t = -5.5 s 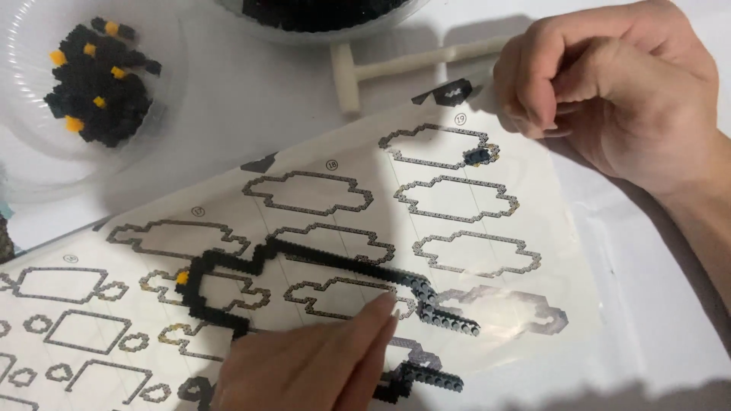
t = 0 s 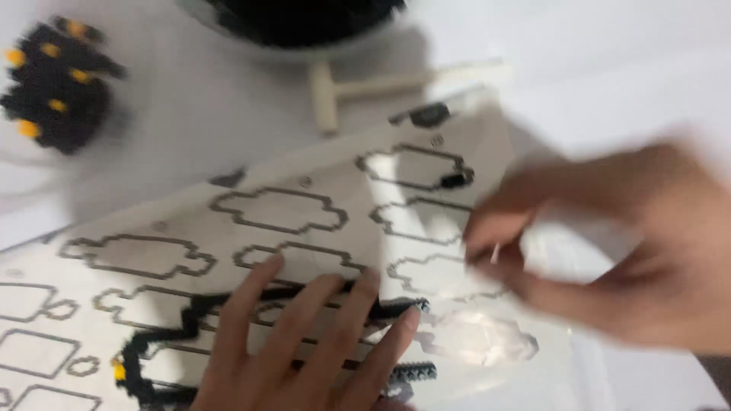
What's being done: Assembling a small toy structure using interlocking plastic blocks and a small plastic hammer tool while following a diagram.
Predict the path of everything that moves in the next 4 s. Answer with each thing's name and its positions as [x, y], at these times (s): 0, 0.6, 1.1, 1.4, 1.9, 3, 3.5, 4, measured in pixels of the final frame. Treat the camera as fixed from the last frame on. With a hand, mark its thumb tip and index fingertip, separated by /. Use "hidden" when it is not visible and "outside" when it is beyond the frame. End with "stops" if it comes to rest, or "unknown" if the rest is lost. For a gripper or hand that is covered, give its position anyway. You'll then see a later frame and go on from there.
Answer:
black block outline assembly with yellow tip: [274, 340] [264, 379] [261, 379] [261, 377] [259, 381] [281, 359] [275, 355] [276, 371]
tiny square black block: hidden hidden [419, 320] [422, 315] [535, 163] hidden hidden [516, 156]
left hand: [423, 378]/[412, 311] [380, 336]/[364, 335] [368, 322]/[356, 329] [368, 317]/[360, 325] [381, 358]/[361, 293] [397, 314]/[398, 286] [373, 296]/[383, 274] [392, 386]/[335, 385]

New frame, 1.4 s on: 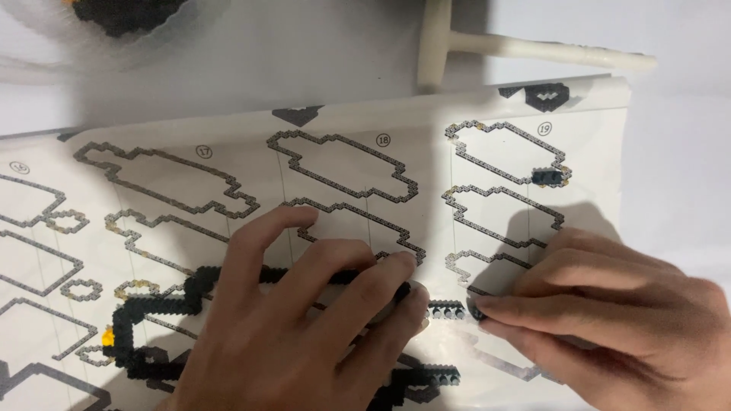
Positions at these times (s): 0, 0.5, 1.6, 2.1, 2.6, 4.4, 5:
black block outline assembly with yellow tip: [283, 335] [284, 339] [308, 320] [304, 315] [304, 332] [290, 325] [290, 325]
tiny square black block: [475, 307] [616, 172] hidden hidden [601, 159] [630, 157] [609, 163]
left hand: [425, 297]/[414, 304] [439, 346]/[423, 269] [444, 300]/[459, 270] [424, 274]/[449, 254] [446, 378]/[375, 362] outside/[422, 350] [428, 396]/[438, 338]
right hand: [489, 327]/[485, 304] [614, 184]/[621, 171] unknown

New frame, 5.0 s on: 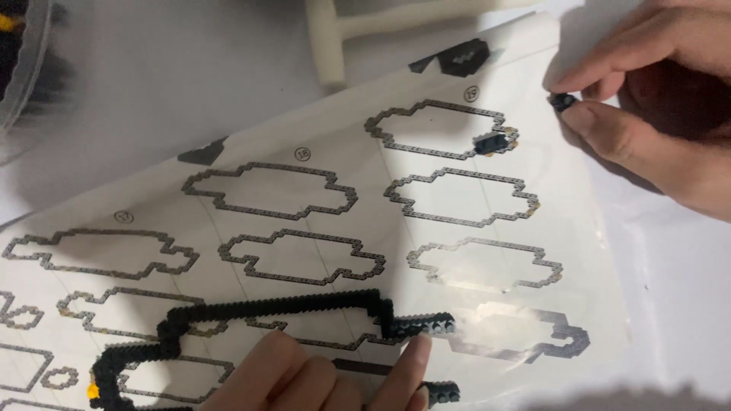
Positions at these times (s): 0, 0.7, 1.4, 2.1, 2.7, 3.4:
black block outline assembly with yellow tip: [274, 356] [274, 356] [274, 356] [270, 355] [261, 362] [257, 339]
short rectangular black block: [491, 144] [491, 144] [491, 144] [491, 144] [535, 130] hidden
left hand: [420, 399]/[418, 336] [414, 378]/[407, 350] [444, 403]/[428, 354] [417, 322]/[408, 347] [410, 330]/[400, 329] [387, 301]/[385, 267]
right hand: [563, 108]/[561, 76] [563, 102]/[565, 84] [558, 106]/[562, 90] [494, 164]/[503, 50] [541, 160]/[556, 130] unknown

